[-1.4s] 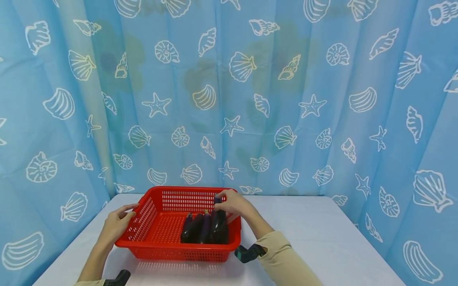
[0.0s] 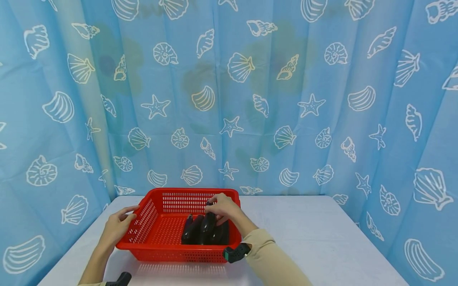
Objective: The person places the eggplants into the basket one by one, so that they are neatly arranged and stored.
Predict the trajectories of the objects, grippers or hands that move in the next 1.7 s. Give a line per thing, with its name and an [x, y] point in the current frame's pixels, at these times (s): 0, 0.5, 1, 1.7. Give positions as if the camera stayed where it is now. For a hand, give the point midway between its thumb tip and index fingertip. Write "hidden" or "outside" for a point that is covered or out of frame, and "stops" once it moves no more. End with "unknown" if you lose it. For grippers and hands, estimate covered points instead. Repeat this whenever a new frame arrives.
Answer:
right hand: [211, 204] [211, 206] [212, 205] [221, 201]

